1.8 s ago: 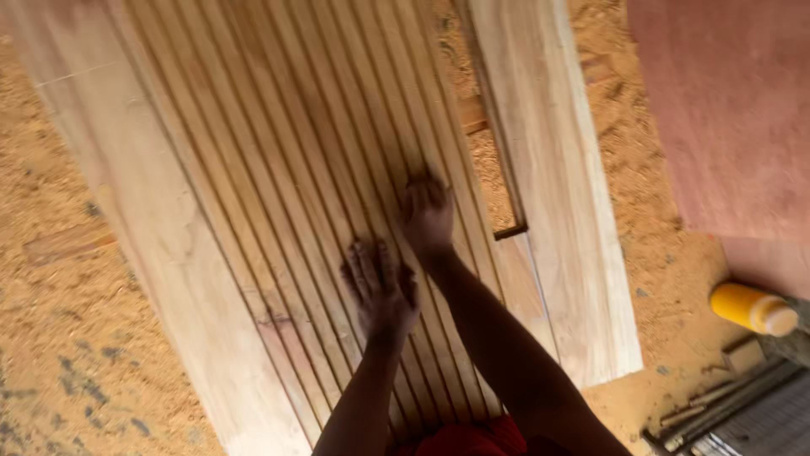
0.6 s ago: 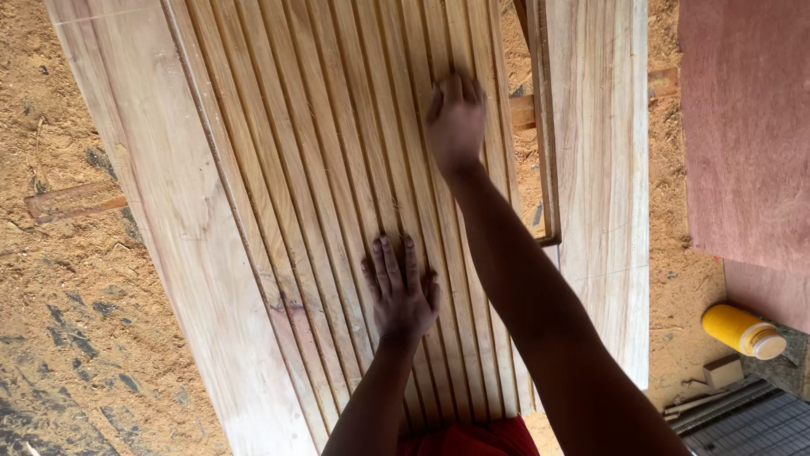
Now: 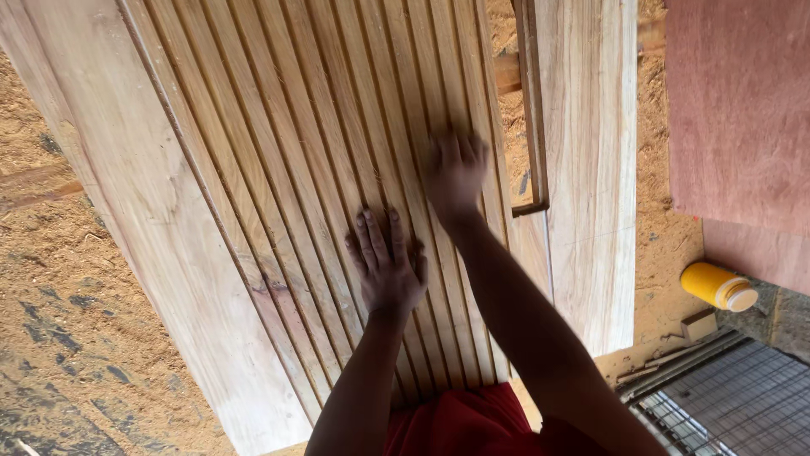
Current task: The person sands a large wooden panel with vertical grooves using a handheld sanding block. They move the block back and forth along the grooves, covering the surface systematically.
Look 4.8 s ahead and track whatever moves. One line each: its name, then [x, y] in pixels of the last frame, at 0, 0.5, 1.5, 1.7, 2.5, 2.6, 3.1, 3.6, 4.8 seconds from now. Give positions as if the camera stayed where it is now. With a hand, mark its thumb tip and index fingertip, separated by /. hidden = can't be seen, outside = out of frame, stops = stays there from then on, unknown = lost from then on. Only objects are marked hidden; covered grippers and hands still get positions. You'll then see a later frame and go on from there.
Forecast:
small sanding block: [453, 137] [486, 334] hidden hidden [511, 272] [512, 289] outside [494, 282] [502, 372]
right hand: [435, 143]/[437, 140] [474, 320]/[478, 319] [448, 362]/[450, 350] [423, 325]/[428, 302] [497, 283]/[497, 285] [500, 292]/[499, 291] outside [487, 268]/[481, 266] [494, 367]/[493, 368]

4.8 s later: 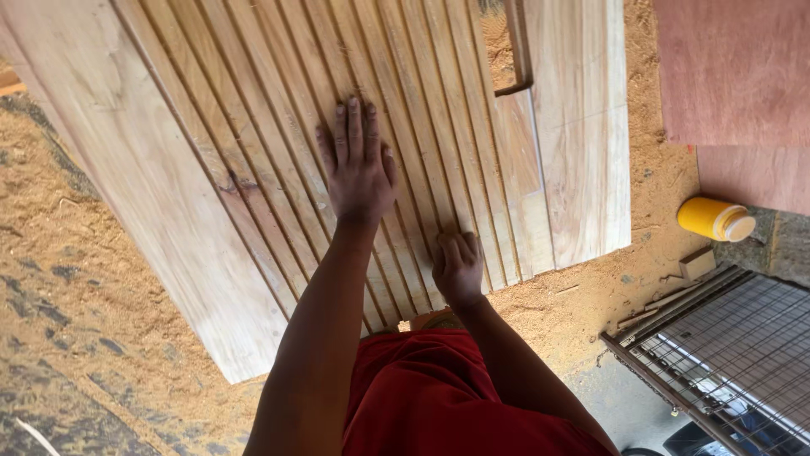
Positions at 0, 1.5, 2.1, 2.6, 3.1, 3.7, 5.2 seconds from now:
small sanding block: [449, 238] hidden outside outside outside outside hidden
left hand: [383, 143]/[367, 101] [362, 121]/[348, 73] [363, 123]/[350, 76] [368, 132]/[356, 81] [368, 127]/[353, 80] [372, 139]/[360, 93] [372, 130]/[357, 82]

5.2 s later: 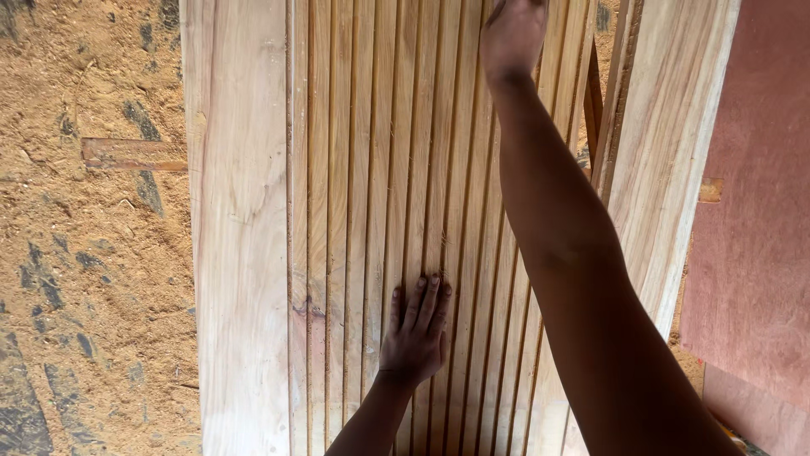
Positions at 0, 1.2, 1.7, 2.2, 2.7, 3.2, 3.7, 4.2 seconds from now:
small sanding block: hidden outside [477, 325] [479, 267] [482, 248] [480, 236] [483, 195] [491, 174]
left hand: [440, 324]/[444, 286] [449, 343]/[452, 313] [430, 381]/[430, 350] [422, 382]/[424, 349] [422, 379]/[424, 344] [422, 373]/[424, 338] [426, 371]/[425, 334] [425, 367]/[424, 333]
right hand: [507, 10]/[509, 6] outside [454, 338]/[463, 341] [474, 273]/[473, 272] [476, 257]/[469, 257] [475, 247]/[468, 245] [478, 203]/[474, 201] [484, 171]/[478, 174]

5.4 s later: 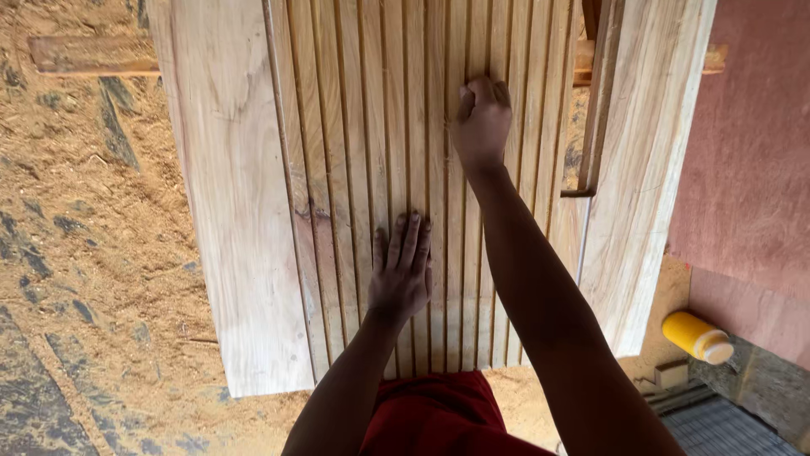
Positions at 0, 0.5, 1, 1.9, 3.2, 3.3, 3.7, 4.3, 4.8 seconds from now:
small sanding block: [477, 87] [482, 68] [479, 192] [476, 343] [470, 244] [462, 293] [467, 164] [463, 216] [460, 207]
left hand: [428, 264]/[425, 226] [428, 266]/[426, 229] [426, 263]/[424, 227] [434, 280]/[435, 246] [430, 262]/[428, 226] [426, 234]/[417, 195] [418, 192]/[403, 151] stops
right hand: [470, 105]/[464, 109] [471, 95]/[470, 94] [468, 201]/[465, 207] [470, 331]/[472, 320] [452, 258]/[462, 251] [449, 277]/[459, 266] [458, 184]/[459, 179] [455, 209]/[455, 206] [456, 200]/[452, 201]

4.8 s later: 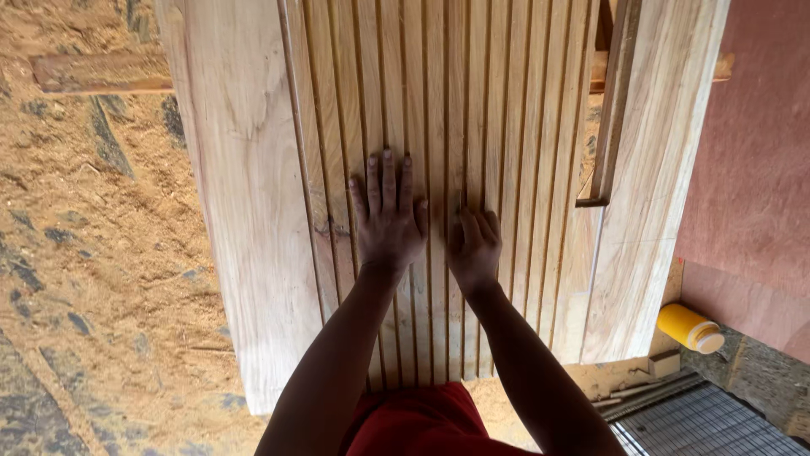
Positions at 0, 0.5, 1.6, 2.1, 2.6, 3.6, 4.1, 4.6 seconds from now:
small sanding block: [464, 213] [463, 209] [459, 182] [466, 175] [468, 80] [470, 235] [471, 204] [472, 190]
right hand: [461, 206]/[456, 207] [456, 207]/[454, 208] [452, 186]/[452, 179] [463, 187]/[457, 194] [465, 96]/[462, 100] [471, 225]/[471, 227] [474, 204]/[472, 207] [475, 195]/[476, 201]

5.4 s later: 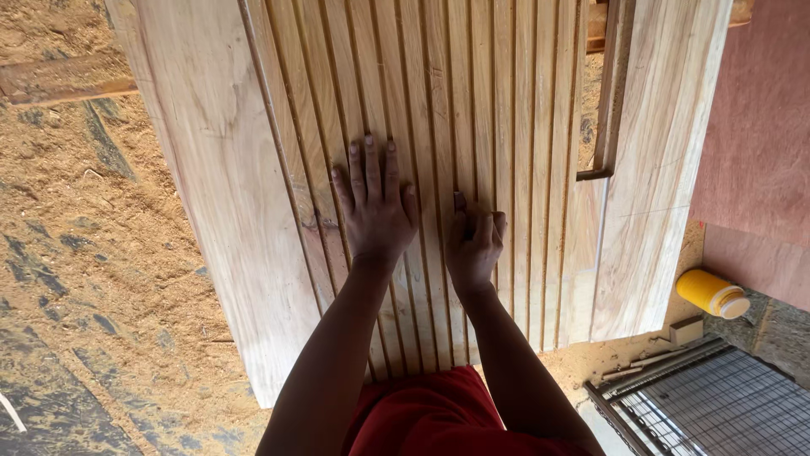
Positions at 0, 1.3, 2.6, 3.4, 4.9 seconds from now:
small sanding block: [461, 204] [449, 112] [450, 44] [470, 295] [486, 312]
left hand: [408, 189]/[389, 147] [403, 176]/[383, 133] [405, 179]/[386, 137] [407, 182]/[389, 140] [427, 254]/[414, 219]
right hand: [464, 213]/[465, 210] [443, 109]/[438, 104] [452, 84]/[450, 68] [462, 292]/[465, 283] [473, 302]/[478, 296]

